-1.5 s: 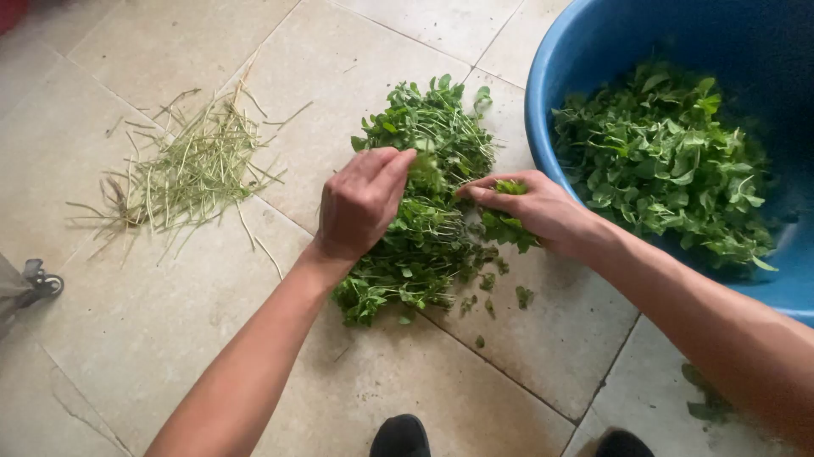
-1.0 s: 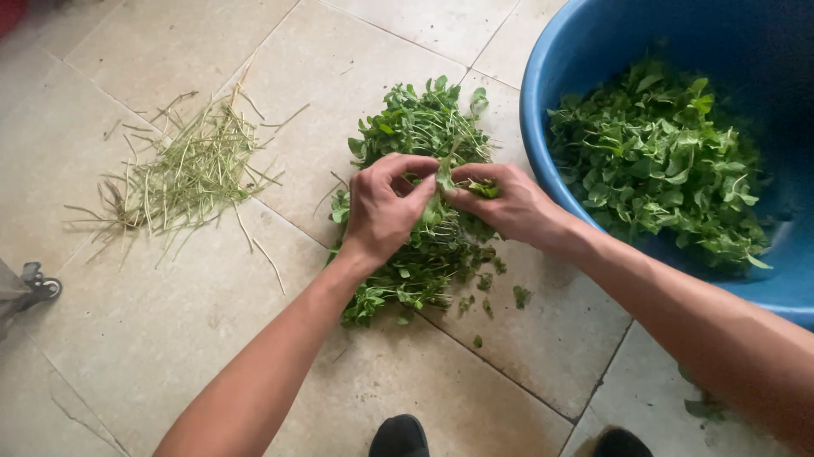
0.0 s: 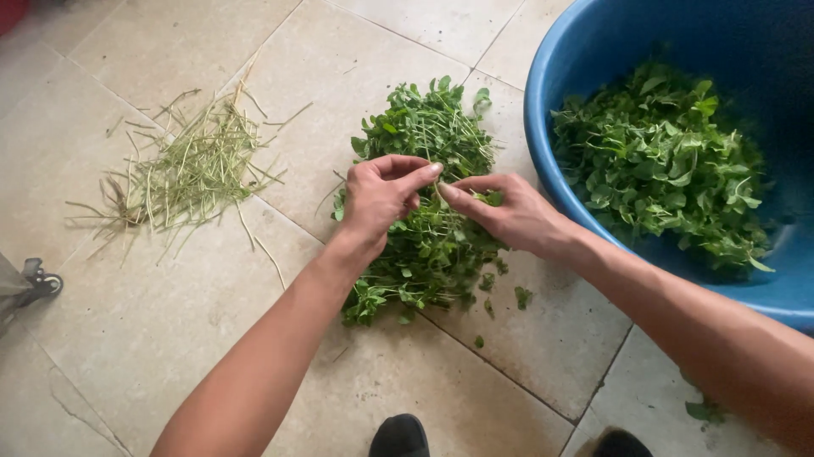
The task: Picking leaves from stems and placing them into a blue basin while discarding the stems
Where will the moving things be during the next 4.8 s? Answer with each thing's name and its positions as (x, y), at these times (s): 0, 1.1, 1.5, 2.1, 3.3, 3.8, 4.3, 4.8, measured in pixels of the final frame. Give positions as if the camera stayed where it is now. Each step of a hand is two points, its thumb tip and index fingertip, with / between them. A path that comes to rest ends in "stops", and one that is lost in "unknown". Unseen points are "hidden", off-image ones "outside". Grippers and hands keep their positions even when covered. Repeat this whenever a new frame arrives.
first handful of picked leaves: (485, 206) (486, 200) (502, 201) (504, 189) (544, 155) (506, 201) (510, 199) (505, 209)
leafy herb sprig 1: (439, 190) (442, 180) (428, 159) (430, 149) hidden hidden hidden hidden
leafy herb sprig 2: hidden hidden hidden hidden (465, 186) (455, 196) (453, 169) (441, 166)
left hand: (436, 170)/(425, 167) (437, 155)/(423, 156) (424, 140)/(411, 143) (449, 151)/(440, 151) (471, 210)/(473, 204) (450, 222)/(451, 219) (444, 158)/(446, 151) (437, 145)/(432, 144)
right hand: (444, 195)/(440, 201) (442, 190)/(443, 191) (449, 176)/(440, 167) (462, 169)/(456, 173) (546, 102)/(534, 112) (480, 195)/(470, 177) (470, 181)/(469, 189) (469, 189)/(464, 199)

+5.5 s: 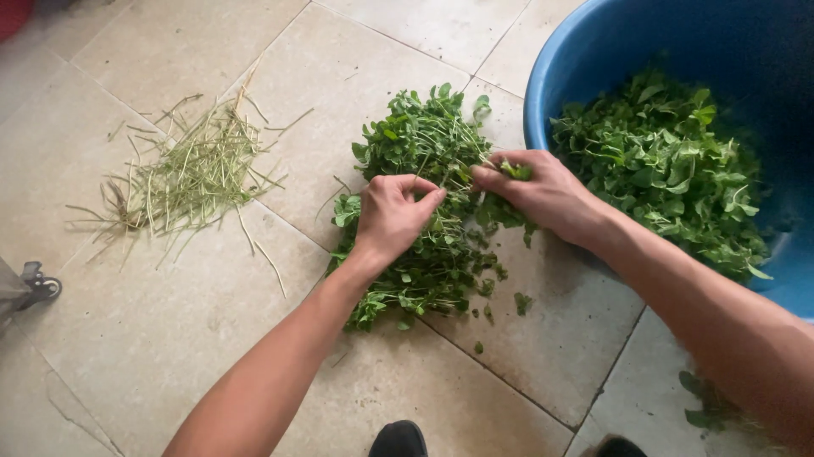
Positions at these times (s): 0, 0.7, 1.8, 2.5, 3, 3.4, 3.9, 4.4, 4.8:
first handful of picked leaves: (510, 196) (498, 208) (519, 220) (501, 211) (505, 205) (509, 205) (649, 178) hidden hidden
leafy herb sprig 3: hidden hidden (452, 214) (479, 224) (469, 218) (484, 216) (462, 201) (447, 170) (441, 157)
left hand: (437, 198)/(440, 194) (466, 181)/(462, 173) (452, 207)/(448, 201) (457, 170)/(455, 161) (453, 161)/(446, 155) (464, 161)/(459, 156) (436, 149)/(434, 146) (426, 129)/(417, 136) (386, 113)/(382, 124)
right hand: (470, 179)/(475, 194) (461, 194)/(460, 196) (488, 195)/(490, 205) (474, 200)/(467, 199) (463, 196)/(461, 188) (479, 192)/(476, 189) (637, 125)/(662, 97) (475, 210)/(470, 217) (489, 191)/(472, 186)

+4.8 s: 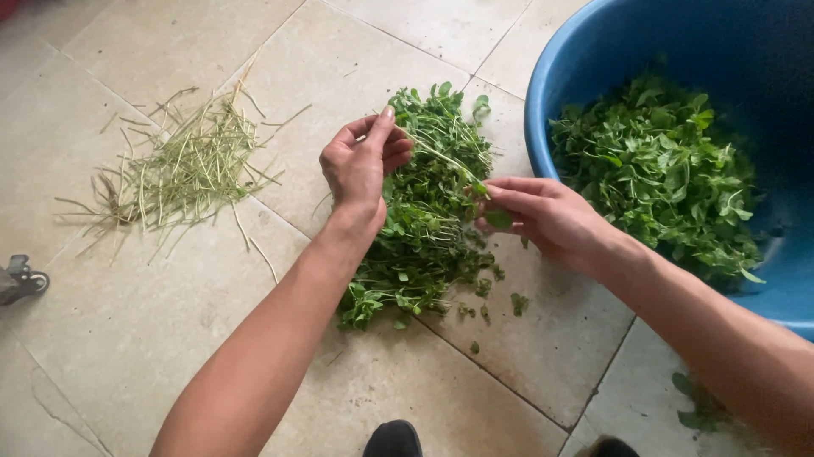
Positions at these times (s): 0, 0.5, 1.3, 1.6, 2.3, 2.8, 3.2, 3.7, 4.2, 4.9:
leafy herb sprig 3: (443, 156) (442, 155) (440, 152) (455, 166) (319, 101) hidden hidden hidden hidden hidden
leafy herb sprig 4: hidden hidden hidden hidden hidden hidden (424, 297) (427, 297) (432, 221) (469, 189)
second handful of picked leaves: (499, 220) (508, 214) hidden hidden (524, 205) (527, 215) (528, 220) (529, 224) (529, 229) hidden
left hand: (388, 111)/(384, 122) (390, 117)/(388, 122) (432, 134)/(431, 136) (453, 149)/(443, 149) (336, 101)/(343, 105) (411, 284)/(410, 286) (415, 293)/(409, 291) (417, 290)/(416, 288) (431, 228)/(419, 224) (467, 198)/(462, 188)
right hand: (491, 191)/(473, 185) (503, 177)/(487, 181) (489, 194)/(482, 208) (485, 177)/(477, 167) (516, 173)/(506, 186) (509, 185)/(500, 194) (506, 190)/(495, 200) (504, 195)/(494, 205) (499, 202)/(493, 209) (489, 159)/(474, 148)

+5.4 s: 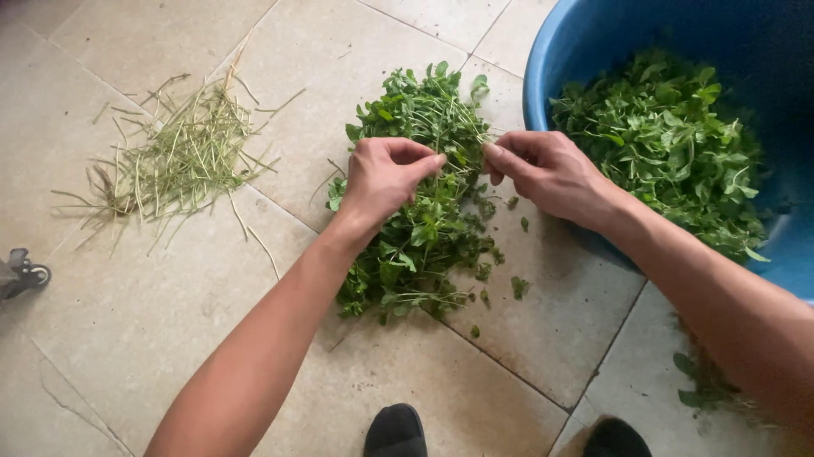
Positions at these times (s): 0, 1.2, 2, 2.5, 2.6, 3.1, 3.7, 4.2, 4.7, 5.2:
leafy herb sprig 4: (443, 184) (466, 190) (436, 136) (404, 113) (406, 118) (416, 115) hidden hidden hidden hidden
leafy herb sprig 5: hidden hidden hidden hidden hidden hidden hidden (478, 246) (474, 212) (451, 195)
second handful of picked leaves: hidden hidden hidden (520, 171) (543, 149) (498, 168) (540, 172) (534, 192) (535, 157) (534, 184)
left hand: (440, 164)/(437, 159) (454, 143)/(441, 135) (406, 102)/(401, 105) (361, 89)/(361, 80) (364, 93)/(367, 88) (412, 104)/(408, 104) (306, 107)/(262, 98) (462, 244)/(464, 249) (484, 205)/(473, 188) (450, 190)/(447, 185)
right hand: (486, 147)/(488, 181) (463, 169)/(458, 167) (439, 202)/(469, 223) (487, 168)/(477, 163) (509, 131)/(495, 115) (469, 158)/(466, 154) (534, 132)/(529, 155) (511, 155)/(508, 172) (496, 157)/(501, 148) (502, 154)/(507, 173)

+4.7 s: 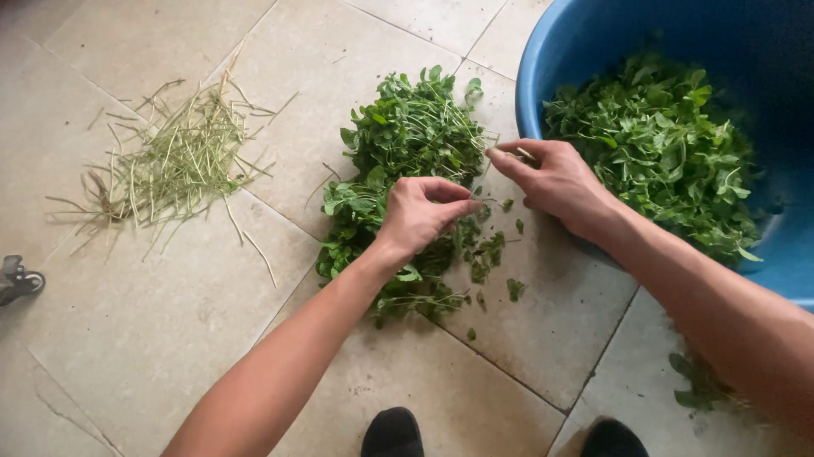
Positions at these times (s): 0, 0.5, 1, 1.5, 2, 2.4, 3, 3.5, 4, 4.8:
leafy herb sprig 5: (468, 216) (445, 199) (428, 169) (421, 148) (444, 158) (220, 77) hidden hidden hidden hidden
leafy herb sprig 6: hidden hidden hidden hidden hidden hidden (416, 243) (438, 218) (433, 199) (440, 201)
second handful of picked leaves: (528, 161) (526, 188) (494, 205) (513, 197) (495, 178) (519, 207) (517, 208) (503, 185) (498, 194) (493, 195)
left hand: (478, 209)/(466, 192) (444, 194)/(441, 189) (428, 147)/(422, 155) (425, 140)/(415, 139) (459, 160)/(449, 162) (258, 82)/(237, 76) (416, 246)/(421, 245) (433, 227)/(440, 207) (432, 190)/(433, 193) (444, 186)/(450, 184)
right hand: (489, 161)/(494, 153) (494, 159)/(499, 177) (465, 215)/(454, 218) (488, 168)/(494, 191) (472, 177)/(465, 170) (505, 172)/(493, 184) (495, 181)/(490, 194) (468, 181)/(463, 182) (471, 206)/(470, 201) (460, 205)/(457, 207)

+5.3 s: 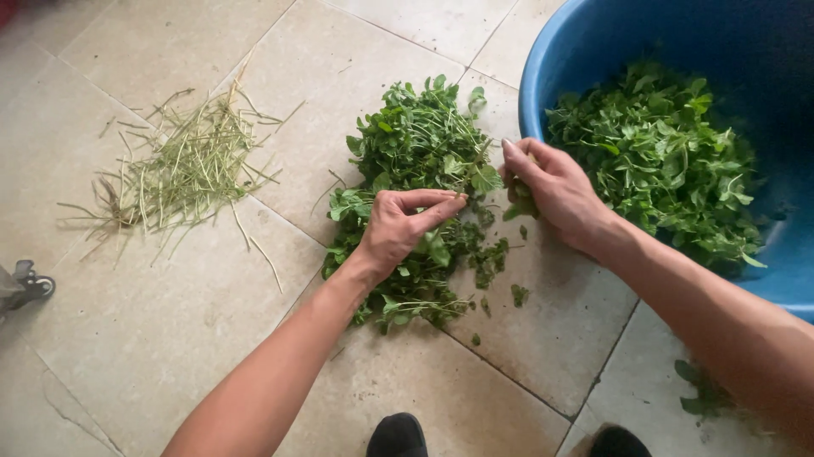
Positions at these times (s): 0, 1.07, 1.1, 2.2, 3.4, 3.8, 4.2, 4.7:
leafy herb sprig 6: (455, 203) (413, 214) (412, 208) (439, 183) (401, 168) (397, 158) (388, 153) (403, 155)
second handful of picked leaves: (521, 198) (527, 199) (524, 199) (497, 198) (509, 184) (492, 210) (512, 182) (479, 199)
left hand: (464, 207)/(460, 200) (418, 199)/(419, 200) (415, 195)/(415, 197) (445, 176)/(439, 177) (393, 138)/(388, 150) (386, 135)/(387, 150) (385, 133)/(384, 154) (410, 144)/(412, 167)
right hand: (504, 146)/(502, 170) (494, 171)/(498, 200) (495, 162)/(497, 195) (472, 173)/(467, 191) (474, 178)/(466, 182) (466, 209)/(479, 215) (490, 152)/(498, 173) (447, 193)/(449, 189)

